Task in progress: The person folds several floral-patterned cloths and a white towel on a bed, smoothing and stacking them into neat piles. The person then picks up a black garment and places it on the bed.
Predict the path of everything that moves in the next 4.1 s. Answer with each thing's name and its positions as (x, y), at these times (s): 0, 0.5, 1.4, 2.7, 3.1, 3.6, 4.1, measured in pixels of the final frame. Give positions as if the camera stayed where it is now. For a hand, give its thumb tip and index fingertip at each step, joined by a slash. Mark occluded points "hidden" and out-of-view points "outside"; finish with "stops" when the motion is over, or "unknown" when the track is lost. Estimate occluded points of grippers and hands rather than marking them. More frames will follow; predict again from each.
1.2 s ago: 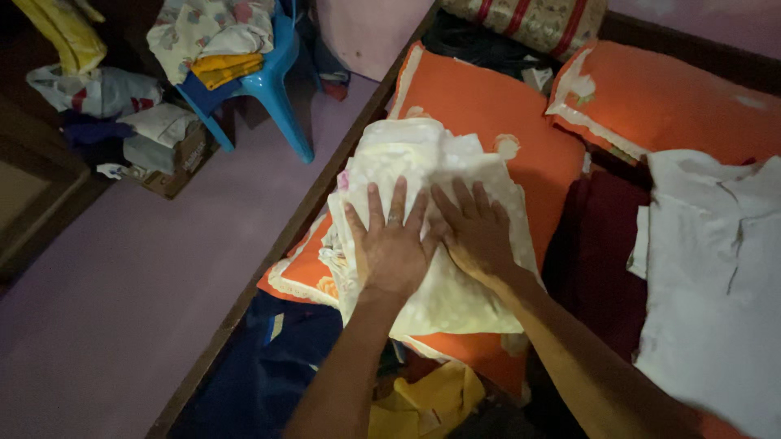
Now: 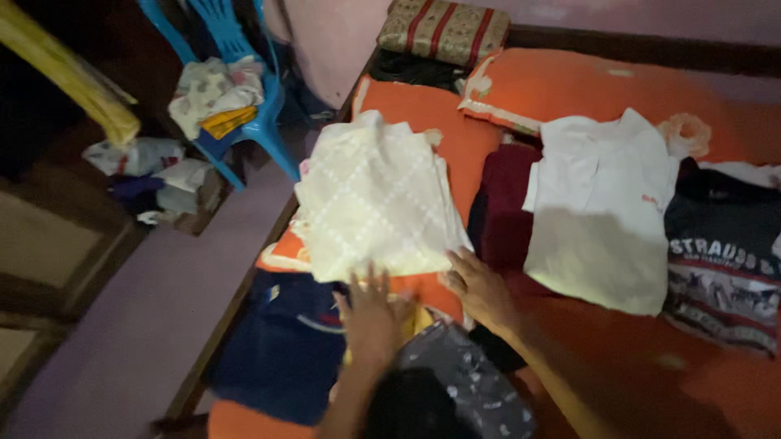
white shirt with small red logo: (600, 210) (600, 210) (600, 210) (600, 210) (600, 210) (600, 210) (584, 199)
left hand: (406, 305)/(394, 280) (430, 409)/(402, 373) (646, 378)/(619, 322) (632, 390)/(596, 331) (620, 403)/(589, 354) (564, 429)/(528, 384) (558, 436)/(527, 403)
right hand: (445, 282)/(447, 257) (447, 384)/(443, 365) (661, 360)/(660, 338) (703, 341)/(712, 323) (705, 322)/(711, 304) (577, 310)/(571, 260) (566, 249)/(562, 239)

